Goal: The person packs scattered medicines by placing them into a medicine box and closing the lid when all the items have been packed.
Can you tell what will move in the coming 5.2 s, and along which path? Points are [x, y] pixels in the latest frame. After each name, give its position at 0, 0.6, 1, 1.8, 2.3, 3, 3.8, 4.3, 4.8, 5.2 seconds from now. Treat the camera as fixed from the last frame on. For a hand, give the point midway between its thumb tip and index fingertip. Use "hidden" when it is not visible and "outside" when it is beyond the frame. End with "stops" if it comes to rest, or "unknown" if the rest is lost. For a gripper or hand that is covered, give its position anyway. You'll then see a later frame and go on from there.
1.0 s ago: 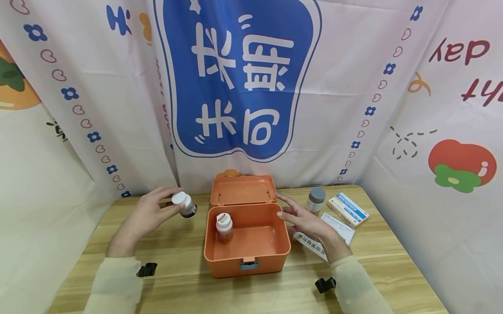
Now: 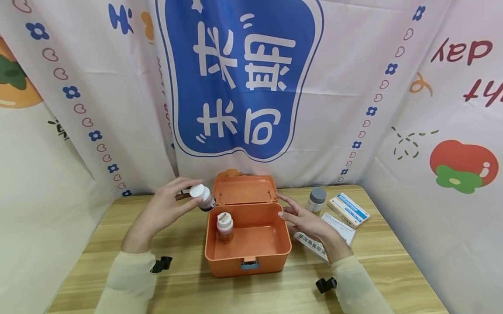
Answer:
small dark-labeled bottle with white cap: [203, 197] [220, 199] [231, 203] [242, 213] [241, 217] [241, 223] [238, 229] stops
left hand: [197, 191] [214, 195] [225, 198] [238, 210] [236, 216] [234, 220] [233, 227] [232, 228] [229, 221] [224, 214]

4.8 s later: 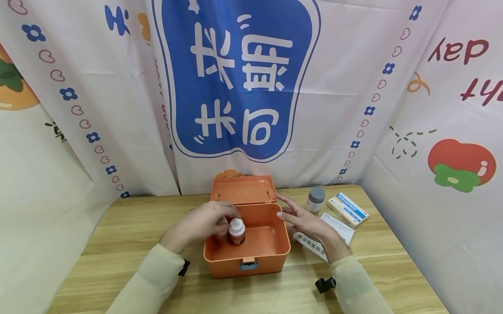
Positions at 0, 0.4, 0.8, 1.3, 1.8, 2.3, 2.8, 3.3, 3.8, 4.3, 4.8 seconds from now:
left hand: [227, 222] [223, 215] [214, 207] [208, 204] stops
right hand: [270, 203] [270, 203] [270, 203] [270, 203] [269, 203] [270, 204] [282, 197] [296, 187] [307, 183] [311, 185] [309, 191]

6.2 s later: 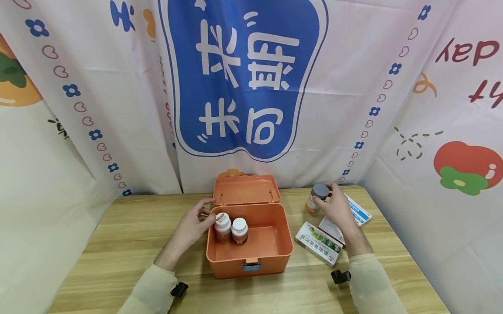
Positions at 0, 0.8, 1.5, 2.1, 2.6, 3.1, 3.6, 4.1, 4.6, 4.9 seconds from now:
medicine bottle with gray cap: [317, 199] [308, 191] [296, 189] [281, 196] [274, 201] [268, 208] [263, 214] [261, 222] [259, 226] [259, 228]
right hand: [312, 190] [303, 184] [291, 183] [274, 192] [267, 197] [261, 203] [254, 212] [250, 220] [249, 225] [250, 227]

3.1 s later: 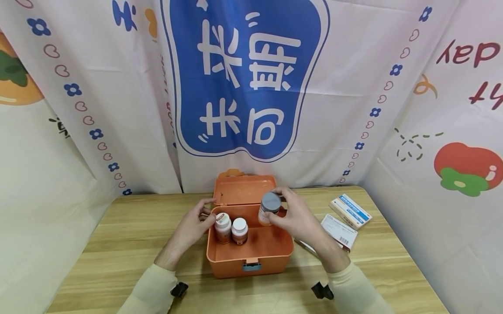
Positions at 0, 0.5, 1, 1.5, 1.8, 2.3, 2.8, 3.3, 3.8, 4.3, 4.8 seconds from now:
medicine bottle with gray cap: [269, 208] [264, 215] [261, 223] stops
right hand: [261, 203] [254, 213] [250, 220] [249, 225] [251, 227] [252, 223] [257, 215] [268, 204] [281, 197] [293, 194] [305, 191]

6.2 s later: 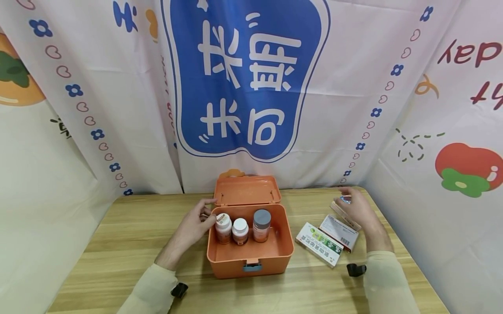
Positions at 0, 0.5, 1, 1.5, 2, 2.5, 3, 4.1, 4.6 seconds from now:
blue and white medicine carton with orange stripe: [346, 208] [346, 208] [347, 211] [347, 210] [348, 209] [347, 206] [344, 203] [325, 196] [317, 194]
right hand: [329, 193] [337, 194] [341, 198] [339, 204] [340, 204] [338, 200] [335, 196] [311, 191] [301, 190]

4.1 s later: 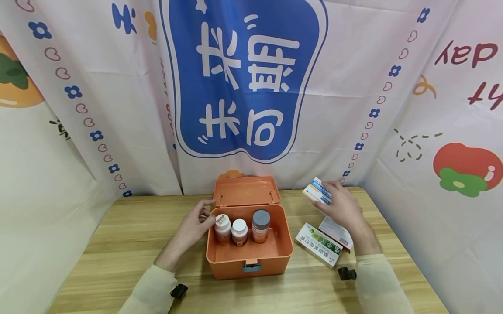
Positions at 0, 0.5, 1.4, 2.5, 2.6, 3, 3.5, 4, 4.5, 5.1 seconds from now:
blue and white medicine carton with orange stripe: [321, 195] [312, 194] [294, 195] [271, 207] [268, 209] [260, 217] [250, 228] [242, 237] [236, 241] [232, 242]
right hand: [310, 192] [300, 191] [282, 192] [258, 206] [256, 208] [248, 217] [238, 227] [229, 237] [222, 242] [218, 244]

